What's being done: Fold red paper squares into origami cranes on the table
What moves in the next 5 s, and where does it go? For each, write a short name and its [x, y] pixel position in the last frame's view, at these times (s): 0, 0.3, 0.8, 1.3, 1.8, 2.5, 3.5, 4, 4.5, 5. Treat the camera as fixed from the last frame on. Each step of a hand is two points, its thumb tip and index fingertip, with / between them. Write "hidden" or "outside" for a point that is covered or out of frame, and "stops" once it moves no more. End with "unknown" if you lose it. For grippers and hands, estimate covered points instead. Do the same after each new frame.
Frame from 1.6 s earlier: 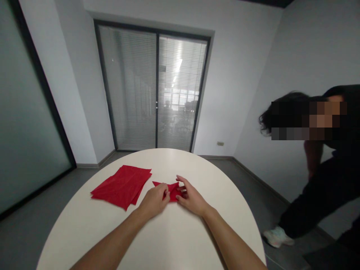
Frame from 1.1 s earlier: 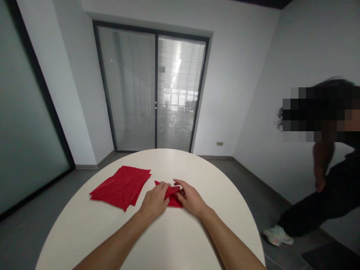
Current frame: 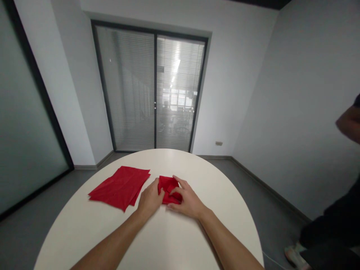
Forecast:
red folded paper crane: [168, 189] [169, 190] [168, 189] [172, 193] [170, 194] [170, 194] [174, 197] [171, 199] [170, 195] [172, 195]
left hand: [161, 188]/[161, 184] [162, 187]/[162, 178] [159, 185]/[161, 179] [162, 188]/[165, 190] [158, 189]/[163, 185] [162, 188]/[161, 186] [169, 196]/[175, 186] [171, 203]/[173, 190] [167, 201]/[168, 187] [169, 202]/[171, 189]
right hand: [170, 207]/[171, 197] [173, 206]/[172, 201] [175, 202]/[173, 203] [183, 201]/[180, 202] [182, 200]/[178, 195] [182, 198]/[175, 188] [181, 196]/[176, 195] [171, 204]/[170, 188] [172, 205]/[172, 189] [177, 203]/[172, 189]

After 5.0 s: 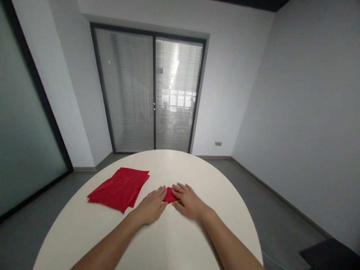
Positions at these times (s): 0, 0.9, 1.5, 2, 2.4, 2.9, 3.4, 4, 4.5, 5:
left hand: [166, 202]/[168, 190] [165, 195]/[166, 199] [164, 197]/[168, 199] [164, 205]/[175, 203] [167, 200]/[174, 197] [166, 196]/[166, 199] [163, 195]/[167, 193] [165, 201]/[171, 196] [164, 201]/[171, 194] [164, 196]/[169, 194]
right hand: [174, 204]/[170, 190] [175, 195]/[176, 199] [175, 198]/[171, 199] [178, 196]/[172, 196] [175, 197]/[172, 196] [177, 195]/[177, 197] [181, 197]/[178, 198] [178, 197]/[174, 199] [180, 193]/[177, 195] [176, 199]/[172, 194]

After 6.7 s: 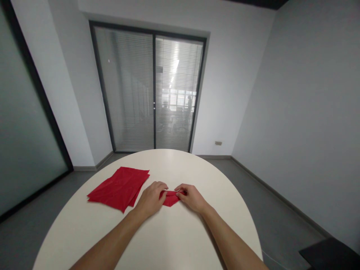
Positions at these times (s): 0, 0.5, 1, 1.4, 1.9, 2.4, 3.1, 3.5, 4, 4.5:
left hand: [165, 192]/[169, 191] [171, 203]/[175, 198] [167, 196]/[172, 194] [167, 199]/[173, 199] [168, 197]/[174, 196] [167, 195]/[172, 194] [168, 197]/[170, 196] [167, 197]/[171, 194] [168, 195]/[171, 196] [171, 198]/[172, 198]
right hand: [178, 194]/[174, 192] [177, 200]/[175, 199] [178, 196]/[174, 195] [186, 198]/[180, 203] [181, 200]/[176, 197] [182, 197]/[177, 198] [177, 201]/[170, 196] [180, 199]/[172, 194] [181, 199]/[173, 196] [180, 197]/[175, 196]

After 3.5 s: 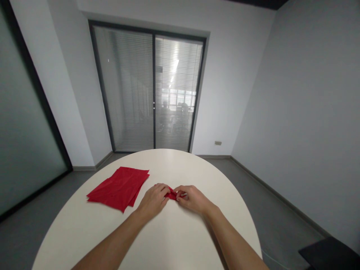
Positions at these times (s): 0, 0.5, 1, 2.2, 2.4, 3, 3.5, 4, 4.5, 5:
right hand: [181, 199]/[173, 194] [182, 199]/[173, 196] [181, 197]/[175, 196] [179, 200]/[174, 194] [179, 198]/[174, 196] [178, 197]/[176, 197] [177, 193]/[177, 195] [181, 200]/[176, 200] [180, 201]/[173, 202] [180, 200]/[172, 198]

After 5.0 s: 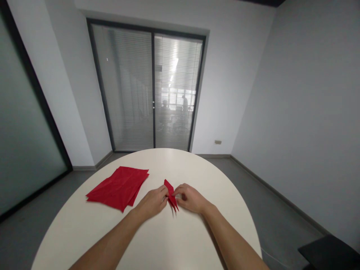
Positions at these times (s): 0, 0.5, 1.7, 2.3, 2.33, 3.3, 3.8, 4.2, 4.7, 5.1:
red folded paper crane: [171, 196] [172, 198] [172, 200] [171, 201] [171, 201] [175, 186] [171, 179] [172, 179] [172, 182] [172, 183]
left hand: [166, 197]/[169, 199] [170, 200]/[171, 202] [166, 201]/[172, 203] [169, 200]/[166, 196] [168, 200]/[166, 196] [171, 187]/[171, 185] [170, 187]/[170, 184] [171, 187]/[166, 174] [171, 184]/[167, 184] [171, 185]/[169, 185]
right hand: [179, 200]/[171, 198] [175, 193]/[172, 189] [181, 199]/[173, 199] [174, 200]/[175, 199] [174, 201]/[175, 200] [175, 185]/[175, 181] [175, 186]/[176, 186] [174, 187]/[179, 182] [176, 185]/[178, 183] [176, 185]/[175, 185]

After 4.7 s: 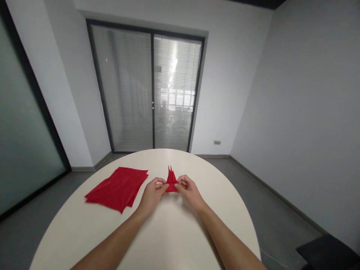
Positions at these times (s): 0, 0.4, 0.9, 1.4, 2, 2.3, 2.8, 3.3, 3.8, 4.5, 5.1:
red folded paper crane: [172, 182] [172, 183] [172, 184] [171, 186] [171, 188] [171, 189] [172, 191] [172, 191] stops
left hand: [171, 184]/[166, 184] [171, 185]/[168, 185] [171, 187]/[169, 185] [168, 187]/[170, 182] [168, 187]/[170, 186] [168, 189]/[170, 187] [169, 190]/[172, 191] stops

